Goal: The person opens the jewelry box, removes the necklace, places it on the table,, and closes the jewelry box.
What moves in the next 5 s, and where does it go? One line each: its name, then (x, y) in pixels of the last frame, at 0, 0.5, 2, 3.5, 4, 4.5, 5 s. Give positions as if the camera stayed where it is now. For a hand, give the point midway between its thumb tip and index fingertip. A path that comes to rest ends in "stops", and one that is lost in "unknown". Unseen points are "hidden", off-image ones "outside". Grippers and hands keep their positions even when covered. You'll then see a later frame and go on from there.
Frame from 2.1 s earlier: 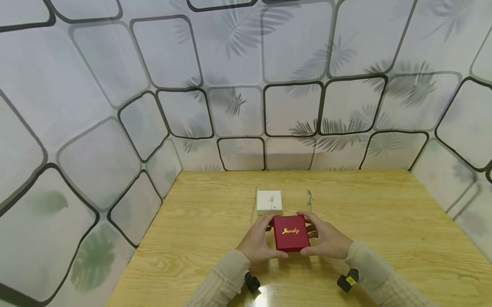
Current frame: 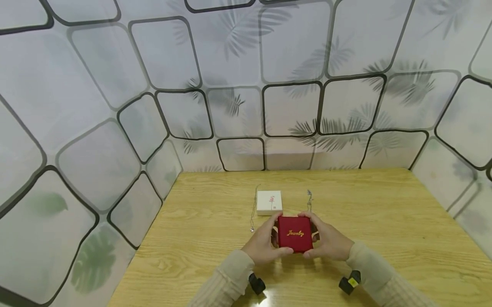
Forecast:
red jewelry box with gold lettering: (295, 234) (295, 233) (317, 204) (330, 200) stops
left hand: (288, 229) (288, 228) (307, 206) (321, 208) (319, 204) (317, 203) (312, 203)
right hand: (298, 233) (300, 231) (325, 202) (338, 201) (337, 201) (338, 200) (345, 200)

